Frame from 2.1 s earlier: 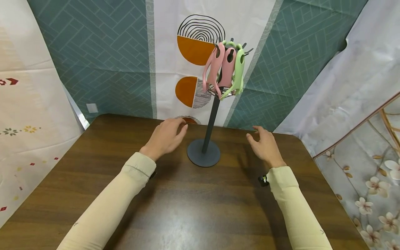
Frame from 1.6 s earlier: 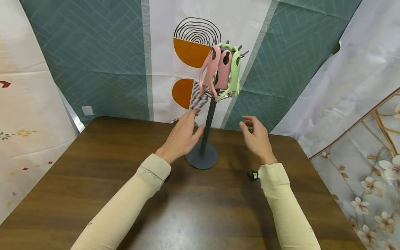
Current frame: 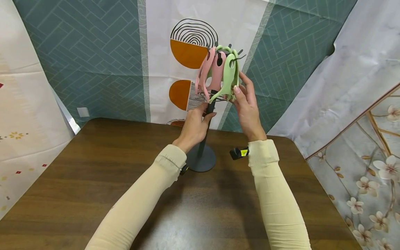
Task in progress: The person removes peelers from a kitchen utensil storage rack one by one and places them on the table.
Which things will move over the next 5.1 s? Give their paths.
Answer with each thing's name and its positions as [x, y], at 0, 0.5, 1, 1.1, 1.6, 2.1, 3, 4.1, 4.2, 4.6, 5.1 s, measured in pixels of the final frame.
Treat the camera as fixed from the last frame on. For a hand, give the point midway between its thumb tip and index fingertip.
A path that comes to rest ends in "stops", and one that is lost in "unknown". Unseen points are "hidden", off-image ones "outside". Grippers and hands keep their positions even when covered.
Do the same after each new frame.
green peeler: [237, 75] [238, 76] [239, 78] [240, 79] [243, 75] [245, 73] [248, 94] [245, 114] [244, 115] [244, 118] [243, 122]
dark gray rotating utensil rack: [209, 113] [209, 113] [209, 114] [209, 115] [210, 114] [210, 114] [210, 114] [201, 115] stops
left hand: [213, 112] [212, 113] [213, 115] [212, 117] [210, 121] [210, 126] [210, 126] [202, 127] stops
right hand: [234, 79] [234, 85] [233, 92] [233, 92] [237, 89] [238, 85] [241, 103] [236, 121] [235, 123] [235, 127] [234, 133]

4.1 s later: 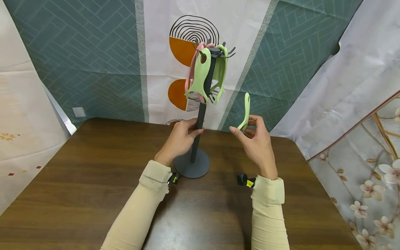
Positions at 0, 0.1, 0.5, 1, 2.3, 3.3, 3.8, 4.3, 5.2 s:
green peeler: [246, 115] [246, 116] [246, 119] [244, 123] [241, 133] [236, 144] [234, 150] [234, 153] [235, 155]
right hand: [237, 123] [237, 124] [236, 128] [235, 134] [235, 143] [231, 154] [230, 160] [230, 164] [230, 165]

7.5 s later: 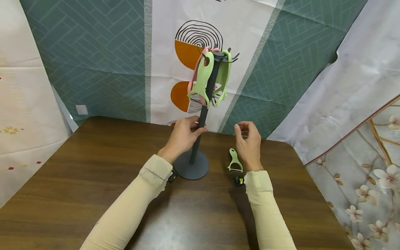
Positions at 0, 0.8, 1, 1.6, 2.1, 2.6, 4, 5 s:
green peeler: [202, 79] [202, 79] [202, 79] [202, 79] [202, 79] [202, 79] [226, 82] [230, 81]
left hand: [205, 128] [205, 126] [205, 125] [204, 125] [203, 124] [203, 124] [201, 124] [203, 119]
right hand: [235, 125] [234, 116] [232, 113] [229, 107] [229, 103] [227, 98] [219, 90] [226, 88]

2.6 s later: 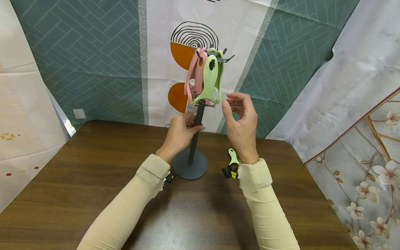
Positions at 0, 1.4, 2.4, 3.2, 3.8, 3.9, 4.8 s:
green peeler: [209, 81] [220, 82] [225, 81] [232, 82] [237, 89] [237, 90] [238, 103]
right hand: [224, 98] [216, 91] [223, 88] [228, 88] [233, 95] [234, 96] [235, 109]

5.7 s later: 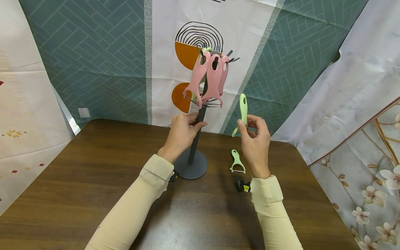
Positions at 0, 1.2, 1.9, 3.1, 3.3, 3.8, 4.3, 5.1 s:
green peeler: [243, 115] [249, 125] [249, 132] [253, 142] [254, 144] [255, 148] [256, 150] [253, 154]
right hand: [240, 119] [246, 128] [247, 136] [252, 145] [252, 146] [254, 150] [255, 152] [252, 155]

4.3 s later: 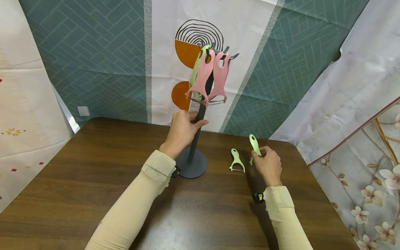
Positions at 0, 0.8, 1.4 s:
green peeler: [256, 149] [253, 153] [252, 158]
right hand: [254, 151] [252, 154] [251, 159]

